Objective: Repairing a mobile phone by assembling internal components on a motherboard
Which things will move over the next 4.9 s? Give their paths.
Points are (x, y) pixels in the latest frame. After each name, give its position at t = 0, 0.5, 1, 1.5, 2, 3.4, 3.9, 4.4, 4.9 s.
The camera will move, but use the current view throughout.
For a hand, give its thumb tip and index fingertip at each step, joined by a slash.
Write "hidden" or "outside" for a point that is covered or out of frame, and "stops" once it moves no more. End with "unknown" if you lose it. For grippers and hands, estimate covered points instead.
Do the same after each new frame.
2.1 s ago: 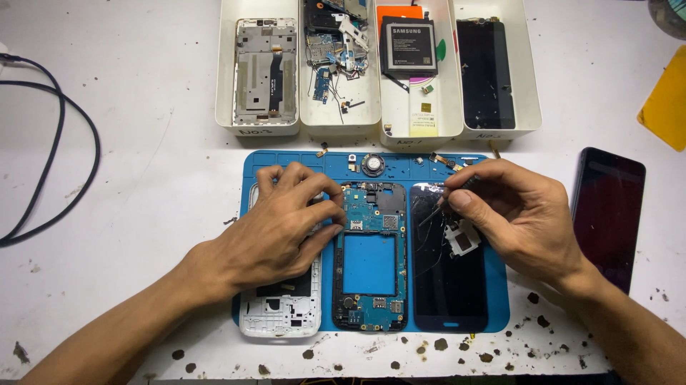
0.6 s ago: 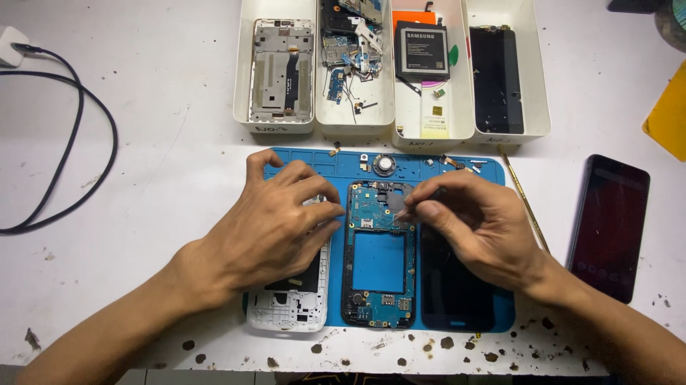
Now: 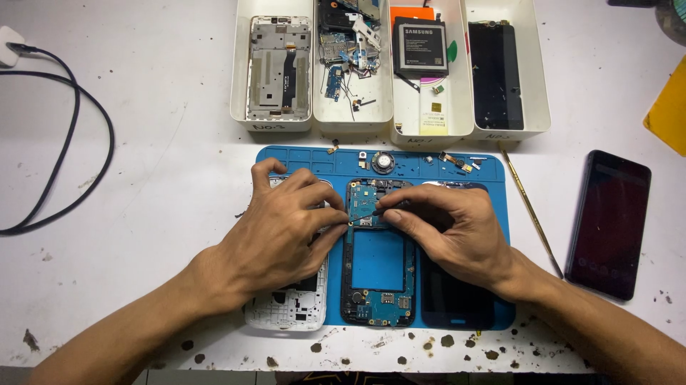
small precision screwdriver: (384, 211) (384, 211) (392, 199) (417, 187) (402, 200) (415, 186) (415, 185) (426, 185) (438, 190)
left hand: (348, 231)/(344, 227) (347, 232)/(343, 228) (345, 230)/(346, 222) (367, 246)/(377, 217) (340, 232)/(352, 218) (350, 239)/(367, 215) (351, 239)/(366, 213) (366, 207)/(374, 191) (386, 223)/(385, 202)
right hand: (389, 216)/(382, 201) (388, 214)/(387, 200) (401, 191)/(399, 184) (424, 181)/(423, 175) (409, 194)/(408, 186) (421, 179)/(422, 173) (420, 178)/(420, 172) (434, 182)/(432, 170) (454, 193)/(448, 177)

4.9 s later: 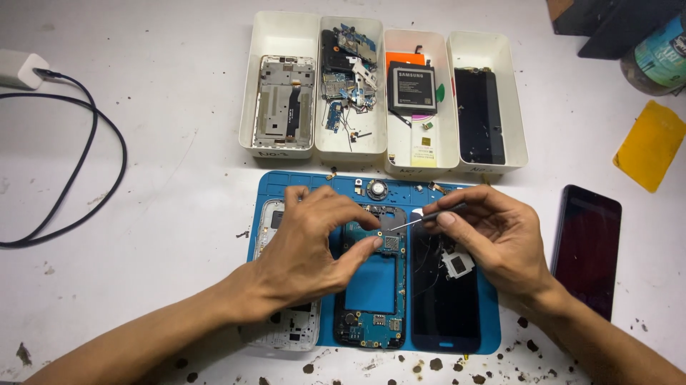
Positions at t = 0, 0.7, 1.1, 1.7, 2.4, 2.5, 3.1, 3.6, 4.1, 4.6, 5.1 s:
small precision screwdriver: (427, 218) (423, 218) (416, 199) (400, 217) (416, 219) (426, 218) (433, 248) (429, 243) (425, 259) (411, 301) (428, 300)
left hand: (378, 247)/(377, 228) (373, 243)/(374, 235) (355, 222)/(355, 218) (358, 218)/(368, 199) (358, 220)/(372, 188) (361, 221)/(365, 211) (373, 238)/(380, 239) (377, 235)/(380, 236) (393, 258)/(397, 256) (379, 240)/(382, 236) (365, 228)/(369, 217)
right hand: (441, 221)/(435, 206) (441, 226)/(438, 210) (418, 212)/(418, 196) (404, 242)/(396, 227) (423, 240)/(423, 221) (441, 234)/(438, 216) (450, 258)/(454, 244) (445, 251)/(450, 242) (434, 271)/(435, 266) (406, 352)/(430, 329) (432, 315)/(449, 313)

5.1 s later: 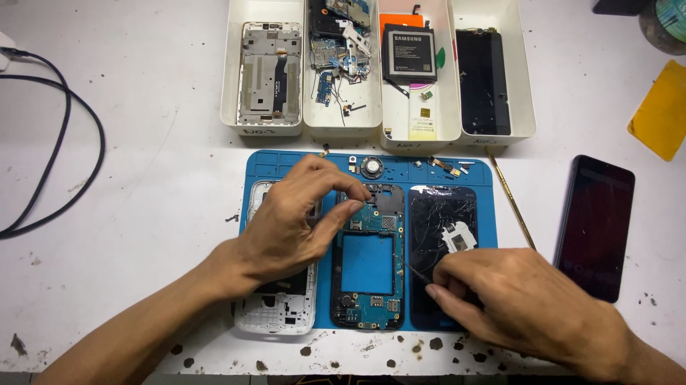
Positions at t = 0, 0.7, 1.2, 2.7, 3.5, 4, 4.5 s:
small precision screwdriver: (428, 281) (400, 180) (431, 189) (404, 249) (402, 239) (398, 237) (390, 210)
left hand: (360, 209)/(364, 197) (353, 200)/(367, 170) (353, 203)/(358, 194) (378, 246)/(385, 249) (379, 240)/(392, 241) (372, 228)/(389, 211) (356, 253)/(361, 226)
right hand: (432, 296)/(450, 294) (411, 191)/(401, 172) (440, 200)/(434, 180) (454, 269)/(443, 260) (448, 261)/(445, 250) (449, 258)/(448, 244) (404, 214)/(400, 201)

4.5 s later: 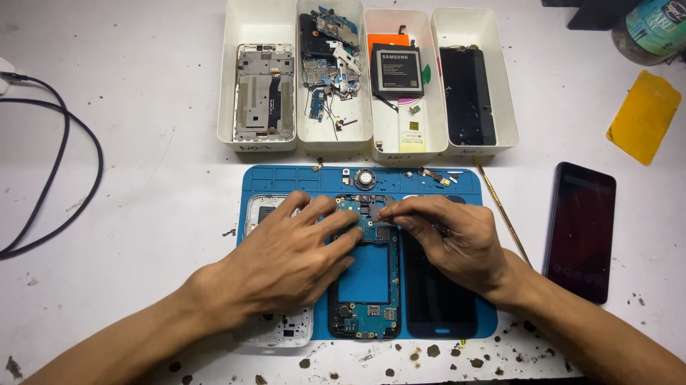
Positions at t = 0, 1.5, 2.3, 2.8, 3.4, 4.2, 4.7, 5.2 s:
small precision screwdriver: (384, 219) (375, 221) (374, 217) (374, 217) (372, 210) (376, 215) (378, 213) (372, 220)
right hand: (397, 222)/(393, 210) (381, 226)/(377, 214) (382, 223)/(375, 208) (383, 220)/(376, 209) (386, 216)/(378, 205) (387, 217)/(376, 206) (377, 217)/(385, 203) (380, 226)/(373, 212)

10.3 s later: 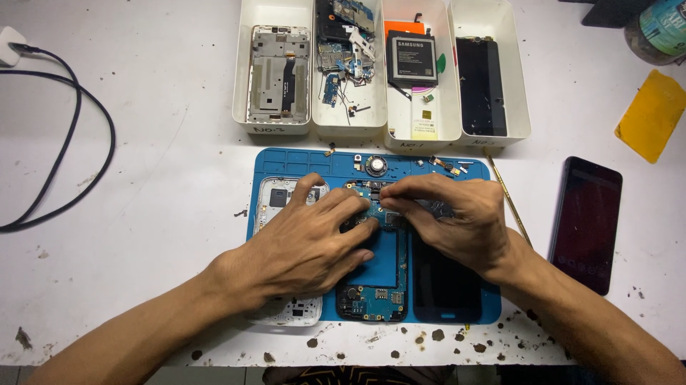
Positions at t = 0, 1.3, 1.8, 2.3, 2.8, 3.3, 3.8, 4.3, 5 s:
right hand: (384, 204)/(388, 191) (393, 207)/(379, 190) (382, 210)/(390, 195) (388, 206)/(373, 186) (379, 206)/(384, 194) (392, 209)/(374, 186) (384, 203)/(390, 194) (388, 206)/(379, 198) (388, 208)/(387, 189)

